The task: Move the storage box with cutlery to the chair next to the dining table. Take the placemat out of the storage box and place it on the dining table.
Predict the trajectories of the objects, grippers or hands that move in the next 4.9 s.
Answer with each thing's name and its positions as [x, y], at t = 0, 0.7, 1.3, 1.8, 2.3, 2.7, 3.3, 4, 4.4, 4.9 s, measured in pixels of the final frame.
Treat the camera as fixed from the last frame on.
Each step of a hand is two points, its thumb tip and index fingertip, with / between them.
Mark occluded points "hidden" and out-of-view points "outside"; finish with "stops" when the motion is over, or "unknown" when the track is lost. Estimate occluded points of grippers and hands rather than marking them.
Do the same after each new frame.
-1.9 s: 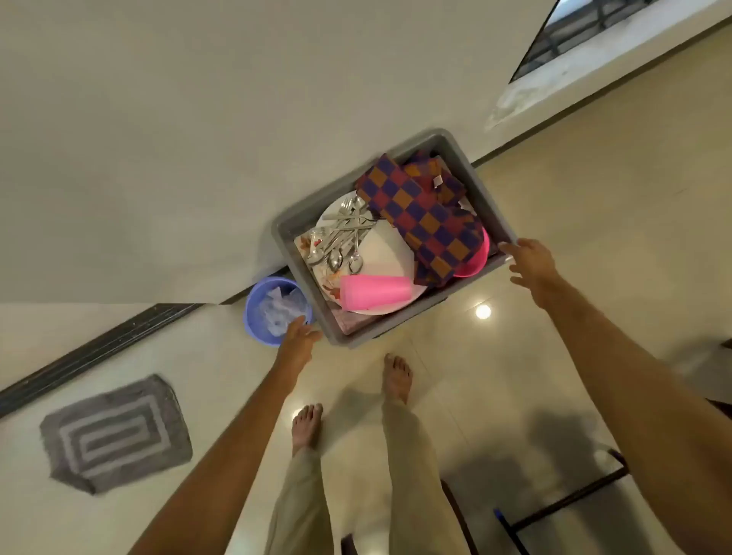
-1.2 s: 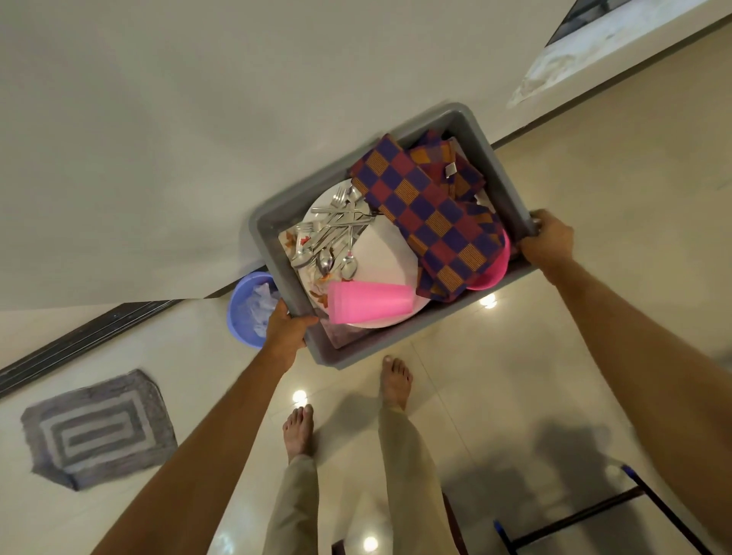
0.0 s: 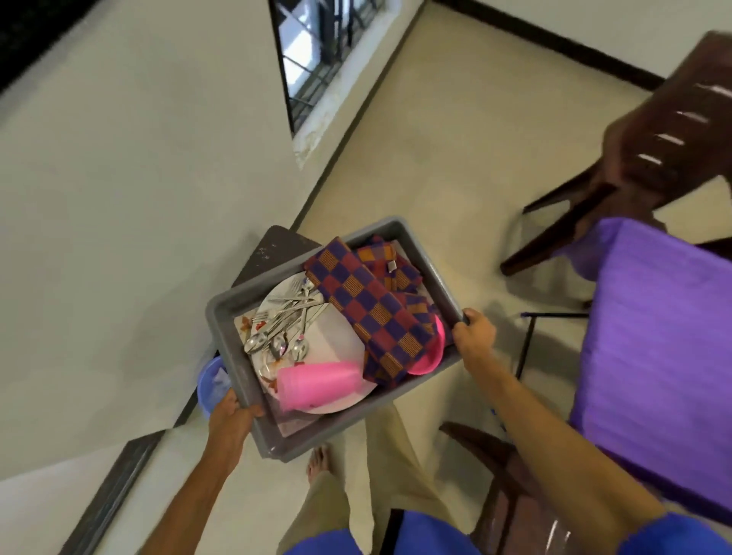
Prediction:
grey plastic storage box: [337, 338] [423, 470] outside outside outside outside outside stops
checkered cloth napkins: [373, 307] [484, 461] outside outside outside outside outside outside outside outside
white floral plate: [315, 343] [385, 435] outside outside outside outside outside stops
floral placemat: [258, 364] [321, 420] [485, 529] outside [502, 554] [507, 548] [517, 551] outside stops
left hand: [268, 411]/[260, 390] [311, 512]/[314, 482] outside outside outside outside outside outside outside [576, 543]/[575, 525]
right hand: [458, 332]/[456, 330] outside/[576, 545] outside outside outside outside outside outside outside outside/[615, 539]

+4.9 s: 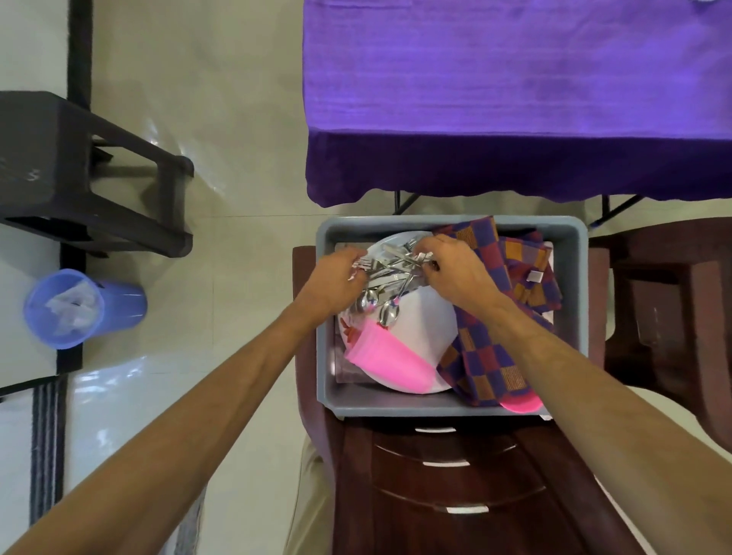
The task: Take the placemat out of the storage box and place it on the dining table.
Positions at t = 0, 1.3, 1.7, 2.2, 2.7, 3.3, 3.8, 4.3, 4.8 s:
checkered cloth napkins: [498, 309] [493, 325] [489, 318] [487, 317] [498, 309] [517, 285] [506, 277] [524, 274] [524, 274]
left hand: [361, 270]/[367, 254] [413, 277]/[426, 279] [426, 295]/[421, 267] [423, 327]/[420, 281] [421, 307]/[425, 273] [389, 288]/[392, 262] [362, 282]/[356, 256] [380, 286]/[366, 254] [376, 289]/[375, 271]
right hand: [431, 264]/[419, 249] [529, 329]/[528, 321] [532, 293]/[551, 284] [508, 323]/[505, 320] [498, 338]/[498, 333] [569, 313]/[549, 298] [521, 306]/[518, 297] [457, 281]/[442, 274] [420, 269]/[401, 239]

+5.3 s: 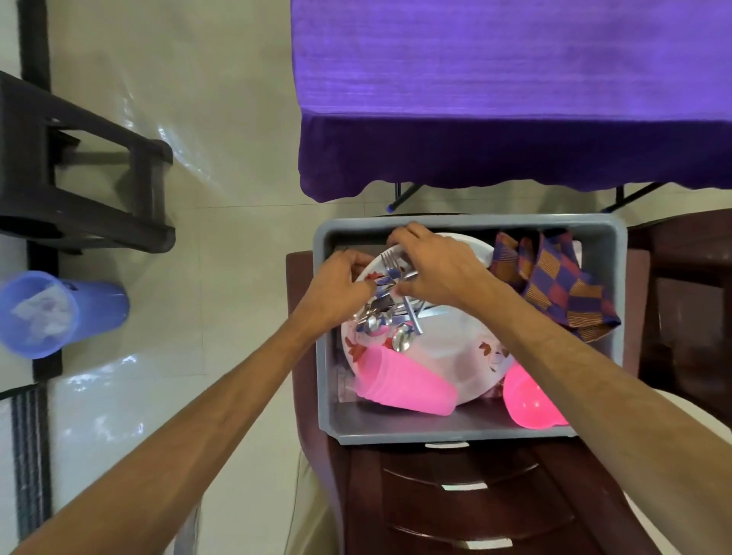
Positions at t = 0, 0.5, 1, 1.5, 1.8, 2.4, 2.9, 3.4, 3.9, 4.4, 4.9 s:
white floral plate: [430, 320] [431, 323] [433, 323] [434, 324] [434, 325] [435, 327] [438, 328] [444, 328] stops
floral placemat: [343, 372] [343, 372] [343, 372] [344, 354] [345, 340] [344, 339] [342, 325] [345, 313] [348, 297] [348, 287] [344, 282]
left hand: [376, 283]/[377, 265] [357, 273]/[353, 245] [356, 254]/[351, 248] [357, 258]/[354, 238] [358, 274]/[349, 278] [352, 285]/[339, 302] [349, 267]/[335, 281] [358, 261]/[340, 266] [358, 246]/[341, 251] [344, 239]/[318, 252] [315, 223]/[286, 243]
right hand: [393, 289]/[391, 240] [399, 290]/[395, 239] [404, 291]/[402, 239] [404, 294]/[401, 241] [401, 292]/[399, 242] [409, 257]/[397, 244] [413, 256]/[398, 246] [423, 254]/[410, 244] [428, 249]/[416, 240] [434, 251]/[423, 241] [435, 248]/[419, 237]

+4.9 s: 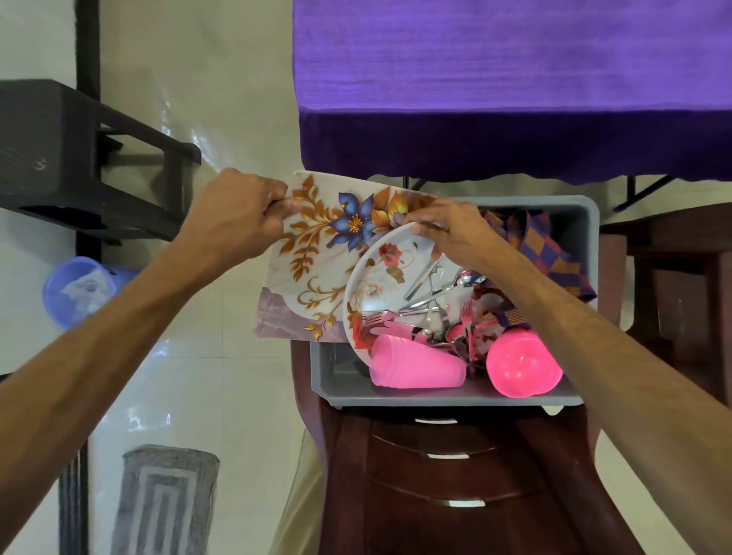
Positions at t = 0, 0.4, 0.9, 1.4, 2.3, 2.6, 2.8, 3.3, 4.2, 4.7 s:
white floral plate: [426, 302] [426, 300] [427, 296] [425, 296] [436, 299] [439, 299] [439, 300] [438, 299] [411, 308] [409, 296]
floral placemat: [335, 259] [328, 245] [266, 236] [120, 216] outside [36, 135] outside outside hidden hidden
left hand: [301, 199]/[278, 216] [263, 191]/[239, 208] [175, 164]/[165, 175] outside outside outside outside outside unknown
right hand: [414, 228]/[401, 218] [418, 225]/[408, 218] [409, 225]/[401, 220] [396, 231]/[385, 224] [399, 228]/[390, 214] [396, 228]/[392, 221] [397, 227]/[393, 218] [385, 226]/[385, 219] [203, 293]/[230, 298] outside/[52, 256]

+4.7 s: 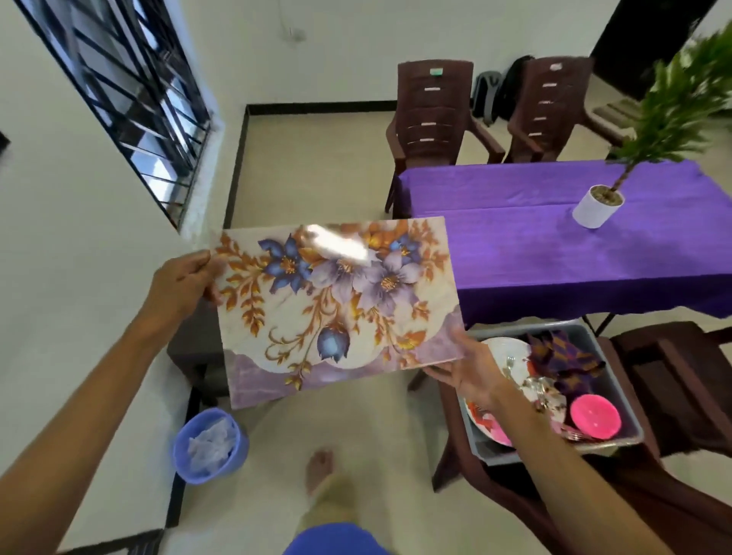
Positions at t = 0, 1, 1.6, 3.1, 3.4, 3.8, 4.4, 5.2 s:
floral placemat: [337, 307] [397, 200] [444, 184] [433, 184] [433, 185] [432, 192] [458, 190] [474, 189]
floral placemat: hidden hidden hidden [466, 224] [476, 239] [475, 249] [482, 249] [492, 249]
left hand: [222, 259]/[229, 268] [334, 172]/[333, 163] [395, 175]/[395, 167] [396, 157]/[398, 160] [395, 155]/[394, 161] [386, 181]/[383, 184] [410, 186]/[410, 187] [428, 187]/[418, 187]
right hand: [448, 329]/[431, 334] [483, 198]/[479, 204] [463, 214]/[461, 210] [474, 239]/[475, 237] [485, 263]/[486, 257] [480, 269]/[481, 273] unknown

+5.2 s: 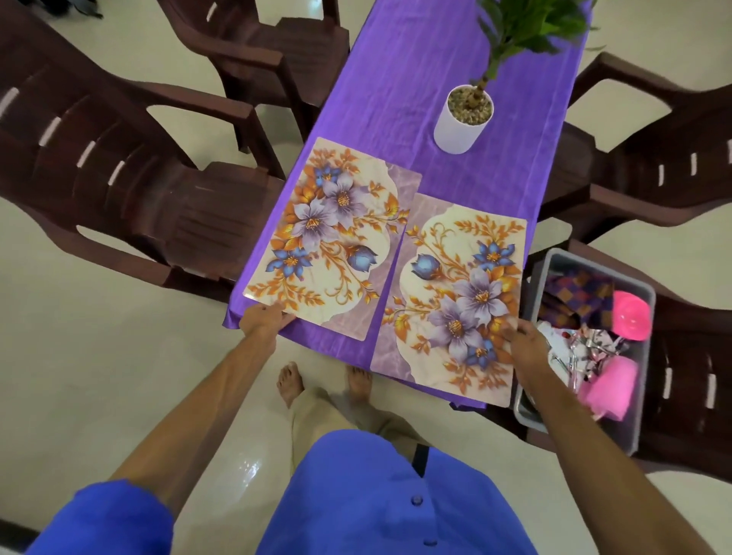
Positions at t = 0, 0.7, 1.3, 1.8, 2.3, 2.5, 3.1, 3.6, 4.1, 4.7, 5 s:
floral placemat: [453, 298] [443, 290] [442, 288] [439, 288] [440, 287] [441, 286] [441, 285] [442, 284] [442, 285] [448, 294] [449, 294]
left hand: [288, 301]/[275, 313] [278, 306]/[276, 311] [266, 309]/[266, 316] [265, 304]/[264, 312] [267, 300]/[266, 308] [266, 299]/[266, 307] [266, 299]/[265, 307] [266, 299]/[264, 306] [267, 300]/[266, 309] [363, 328]/[356, 326] [394, 347]/[379, 328]
right hand: [501, 327]/[502, 326] [402, 308]/[405, 297] [356, 295]/[372, 282] [359, 317]/[354, 292] [363, 312]/[359, 289] [363, 313]/[359, 285] [363, 312]/[358, 283] [364, 313]/[360, 284] [367, 314]/[362, 284] [469, 320]/[477, 317] [475, 367]/[500, 358]

